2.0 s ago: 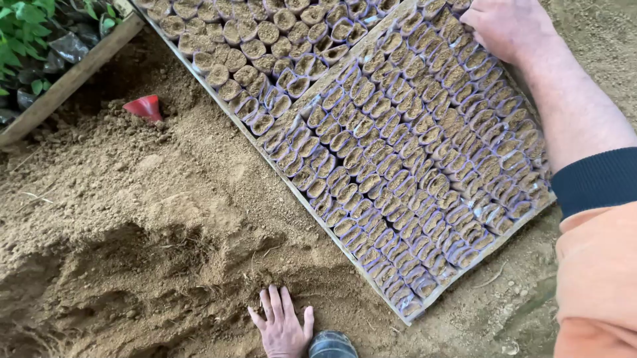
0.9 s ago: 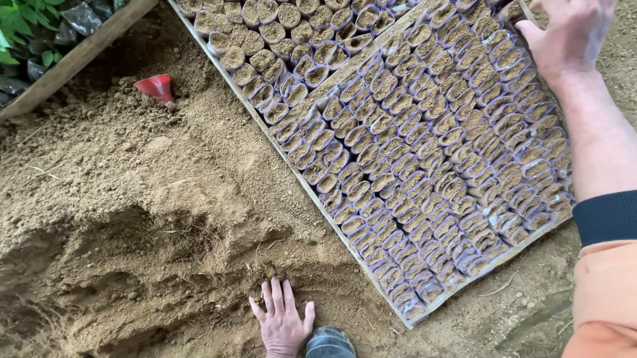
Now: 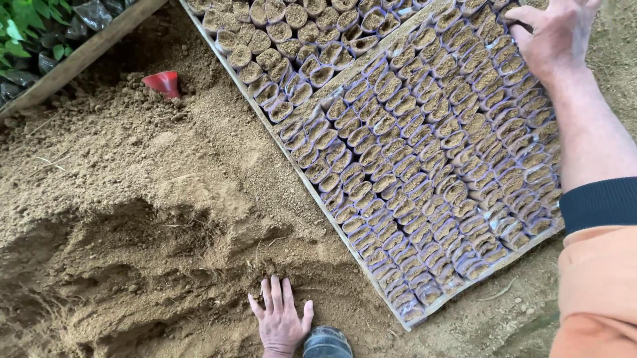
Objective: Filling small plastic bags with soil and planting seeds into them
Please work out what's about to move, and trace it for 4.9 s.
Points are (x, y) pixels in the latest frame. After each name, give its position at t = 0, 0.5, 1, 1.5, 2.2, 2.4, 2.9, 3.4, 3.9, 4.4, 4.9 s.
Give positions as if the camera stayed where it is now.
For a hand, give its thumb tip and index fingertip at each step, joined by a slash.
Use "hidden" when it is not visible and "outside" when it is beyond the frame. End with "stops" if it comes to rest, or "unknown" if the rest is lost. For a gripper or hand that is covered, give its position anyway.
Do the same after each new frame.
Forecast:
left hand: (311, 303)/(286, 278) (310, 302)/(286, 278) (310, 301)/(285, 276) (310, 301)/(283, 276) (310, 301)/(284, 277) (310, 301)/(284, 276) (311, 302)/(285, 277) (311, 302)/(283, 275) (240, 345)/(241, 316) outside/(117, 335) outside/(83, 353)
right hand: (508, 17)/(509, 6) (515, 4)/(503, 9) (513, 20)/outside (516, 19)/(526, 2) (503, 14)/(496, 9) (506, 10)/(497, 4) (512, 13)/outside (405, 154)/(406, 178) outside outside outside

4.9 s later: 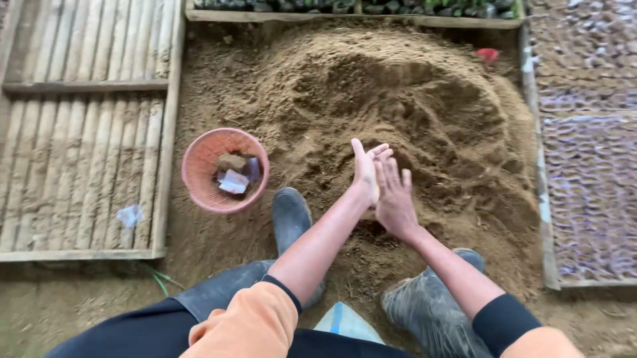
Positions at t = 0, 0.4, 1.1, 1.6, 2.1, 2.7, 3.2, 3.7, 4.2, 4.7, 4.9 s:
small clear plastic bag: hidden hidden hidden hidden hidden (246, 144) (396, 158) (409, 170) (406, 156) (407, 158) (408, 162)
left hand: (352, 139)/(388, 145) (336, 152)/(365, 155) (233, 164)/(230, 164) (248, 167)/(243, 166) (249, 170)/(246, 172) (245, 149)/(247, 150) (396, 154)/(393, 160) (406, 170)/(404, 172) (403, 159)/(403, 159) (407, 158)/(406, 162) (404, 155)/(404, 167)
right hand: (387, 197)/(378, 163) (359, 206)/(355, 170) (356, 191)/(355, 173) (364, 182)/(366, 172) (370, 185)/(367, 179) (372, 175)/(373, 167) (418, 152)/(408, 146) (410, 173)/(411, 168) (413, 160)/(412, 160) (407, 160)/(407, 161) (407, 158)/(405, 161)

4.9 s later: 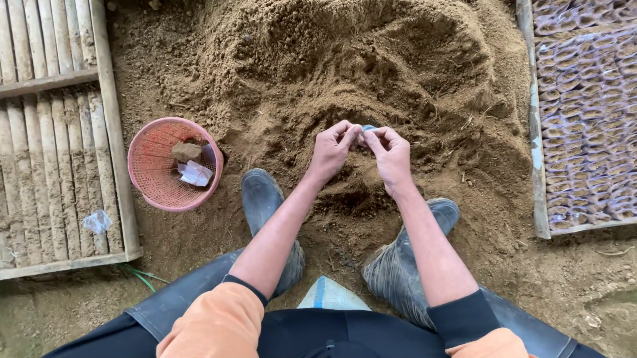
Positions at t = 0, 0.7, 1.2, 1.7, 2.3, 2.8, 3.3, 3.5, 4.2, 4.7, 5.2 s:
small clear plastic bag: (366, 132) (353, 135) (364, 125) (365, 128) (361, 127) (363, 126) (366, 127) (368, 127) (366, 132) (363, 133) (363, 127)
left hand: (360, 125)/(363, 138) (342, 115)/(351, 139) (361, 129)/(361, 145) (359, 127)/(360, 141) (330, 104)/(343, 114) (361, 133)/(345, 102) (363, 133)/(348, 110) (363, 134)/(349, 111) (364, 136)/(344, 99) (354, 129)/(339, 103) (361, 127)/(345, 99)
right hand: (363, 128)/(362, 131) (361, 135)/(360, 136) (366, 129)/(366, 132) (363, 129)/(364, 133) (364, 132)/(366, 135) (369, 129)/(368, 131) (375, 123)/(376, 126) (376, 124)/(374, 127) (375, 125)/(375, 126) (354, 138)/(359, 121) (343, 140)/(345, 132)

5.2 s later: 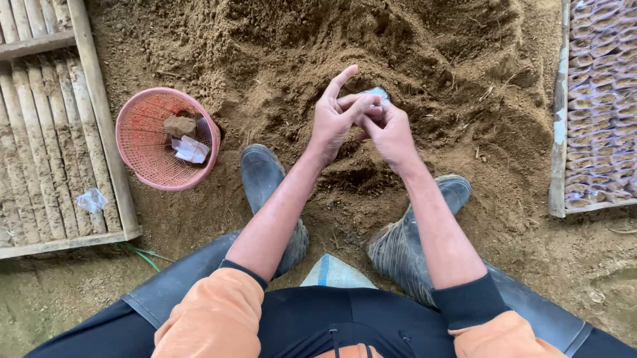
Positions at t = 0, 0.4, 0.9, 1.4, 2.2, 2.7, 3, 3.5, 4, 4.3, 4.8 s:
small clear plastic bag: (373, 99) (344, 84) (343, 67) (350, 138) (348, 137) (349, 137) (350, 137) (349, 140) (347, 138) stops
left hand: (372, 99)/(353, 66) (342, 75)/(317, 35) (350, 68)/(359, 48) (357, 159)/(361, 146) (347, 161)/(348, 151) (350, 159)/(348, 152) (349, 159)/(350, 147) (348, 163)/(350, 154) (352, 160)/(352, 146) (342, 153)/(340, 143) (346, 160)/(345, 151)
right hand: (352, 114)/(354, 105) (364, 163)/(388, 122) (366, 136)/(358, 130) (366, 142)/(354, 117) (361, 153)/(361, 120) (361, 147)/(347, 119) (360, 149)/(348, 112) (370, 143)/(368, 128) (359, 162)/(335, 118) (353, 167)/(349, 116) (359, 151)/(345, 118)

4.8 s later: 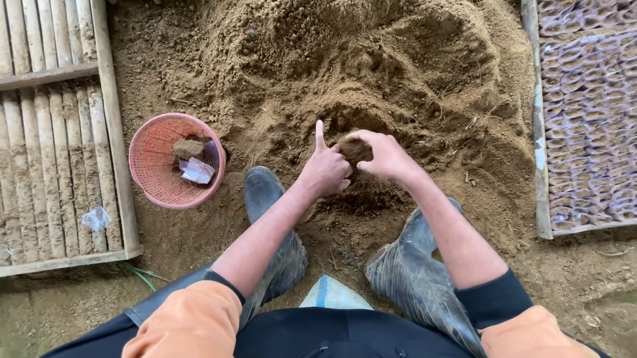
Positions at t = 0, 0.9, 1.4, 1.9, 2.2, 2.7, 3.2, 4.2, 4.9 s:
small clear plastic bag: (344, 157) (344, 157) (345, 158) (344, 157) (344, 158) (345, 158) (346, 159) (347, 162) (352, 168)
left hand: (346, 181)/(345, 172) (340, 179)/(341, 168) (340, 171)/(340, 166) (339, 179)/(340, 170) (343, 175)/(342, 166) (340, 172)/(339, 168) (341, 178)/(343, 168) (341, 182)/(340, 172) (361, 178)/(358, 168)
right hand: (358, 172)/(345, 142) (360, 162)/(359, 142) (366, 164)/(351, 133) (357, 163)/(357, 143) (352, 178)/(333, 143) (362, 173)/(356, 142) (355, 166)/(347, 142) (361, 165)/(358, 148) (382, 157)/(369, 143)

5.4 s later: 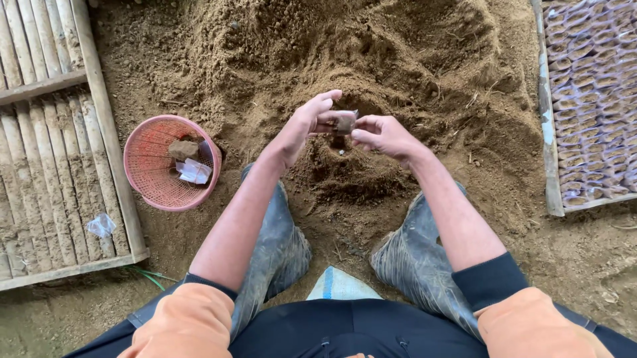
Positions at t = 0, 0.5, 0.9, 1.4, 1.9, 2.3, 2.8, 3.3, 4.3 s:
small clear plastic bag: (341, 122) (343, 127) (342, 129) (345, 130) (357, 129) (361, 138) (364, 134) (357, 135) (361, 139)
left hand: (329, 104)/(339, 92) (345, 117)/(346, 100) (344, 138)/(345, 108) (338, 138)/(343, 110) (334, 134)/(331, 128) (344, 150)/(339, 159) (340, 122)/(348, 131) (338, 113)/(353, 138) (334, 129)/(341, 123)
right hand: (354, 139)/(353, 130) (352, 130)/(349, 129) (345, 133)/(346, 133) (349, 133)/(348, 135) (364, 129)/(366, 130) (366, 134)/(359, 124) (344, 135)/(345, 129) (345, 129)/(352, 127) (364, 136)/(364, 128)

